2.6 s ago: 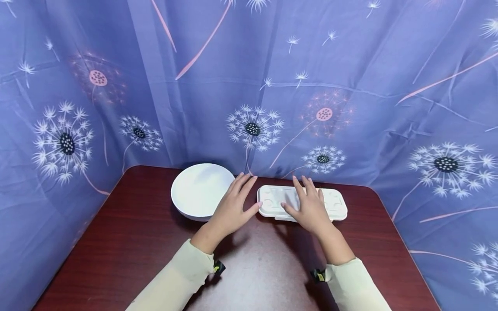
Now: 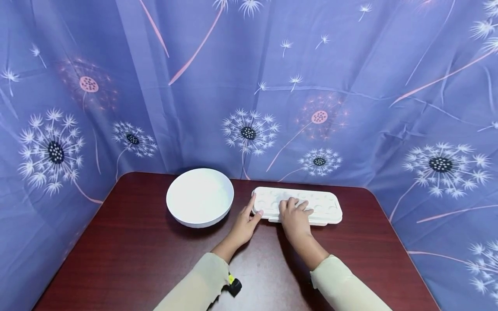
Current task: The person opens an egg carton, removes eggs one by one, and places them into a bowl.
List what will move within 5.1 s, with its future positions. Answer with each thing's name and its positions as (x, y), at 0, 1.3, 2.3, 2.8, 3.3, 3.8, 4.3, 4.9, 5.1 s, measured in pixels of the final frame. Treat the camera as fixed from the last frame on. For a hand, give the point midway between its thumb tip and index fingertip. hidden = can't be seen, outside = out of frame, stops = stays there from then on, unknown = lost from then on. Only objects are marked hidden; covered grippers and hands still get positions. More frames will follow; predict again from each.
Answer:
right hand: (292, 206) (291, 208) (292, 206) (288, 215) (323, 203) (341, 210) (342, 214) (347, 209) (349, 207)

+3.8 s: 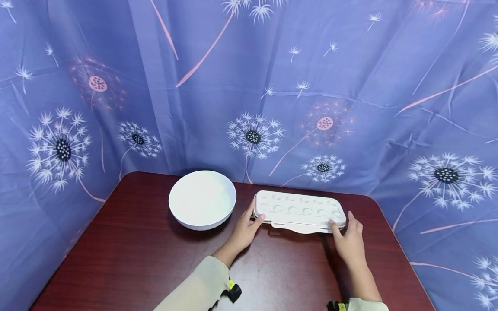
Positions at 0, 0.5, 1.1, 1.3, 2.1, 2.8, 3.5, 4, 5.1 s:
white plastic egg carton: (300, 212) (300, 212) (301, 211) (301, 210) (301, 210) (302, 205) (299, 204) (296, 204) (293, 204)
left hand: (262, 206) (261, 206) (260, 204) (260, 203) (259, 194) (260, 184) (259, 186) (256, 189) (254, 195)
right hand: (344, 217) (345, 221) (350, 216) (352, 214) (353, 208) (351, 200) (345, 200) (341, 203) (339, 209)

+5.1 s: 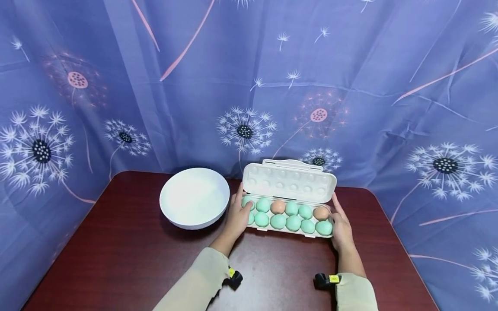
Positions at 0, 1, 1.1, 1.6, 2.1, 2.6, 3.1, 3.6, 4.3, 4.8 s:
mint green egg: (250, 218) (250, 218) (250, 218) (249, 216) (248, 217) (249, 214) (242, 205) (230, 192) (205, 191) (201, 199)
left hand: (248, 191) (255, 210) (256, 213) (255, 216) (255, 215) (255, 212) (252, 201) (237, 190) (213, 188) (206, 199)

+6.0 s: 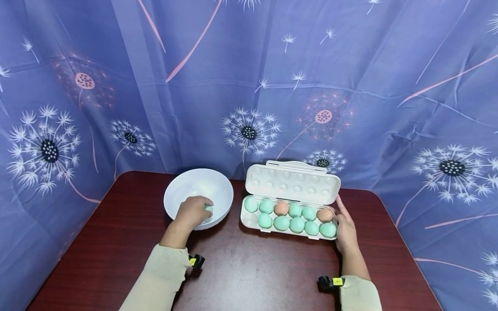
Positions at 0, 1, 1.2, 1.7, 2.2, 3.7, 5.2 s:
left hand: (213, 210) (222, 190) (228, 188) (250, 196) (263, 206) (256, 205) (252, 195)

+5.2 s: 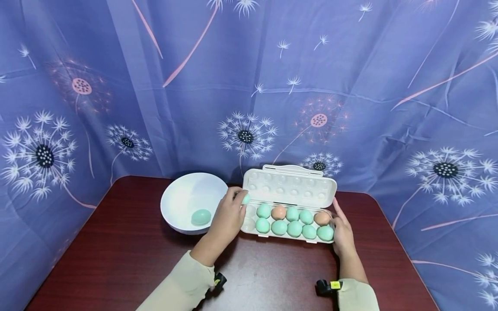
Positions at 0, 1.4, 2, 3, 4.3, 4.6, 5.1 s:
mint green egg: (245, 199) (215, 200) (215, 204) (216, 207) (214, 205) (210, 204) (202, 202)
left hand: (249, 198) (219, 199) (219, 203) (219, 207) (221, 202) (226, 196) (248, 204)

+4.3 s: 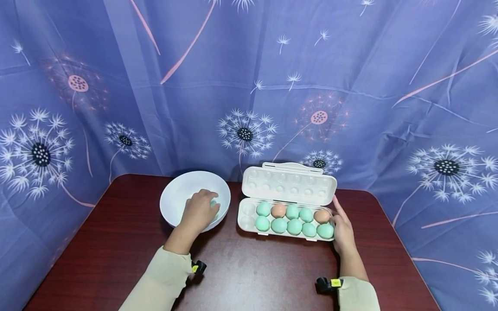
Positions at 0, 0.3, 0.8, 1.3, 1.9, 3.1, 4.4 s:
mint green egg: (213, 204) (209, 203) (201, 201) stops
mint green egg: (262, 223) (262, 223) (262, 223) (262, 223) (263, 224) (263, 222) (239, 210)
left hand: (221, 201) (226, 195) (248, 202) (263, 217) (268, 221) (269, 220) (244, 209)

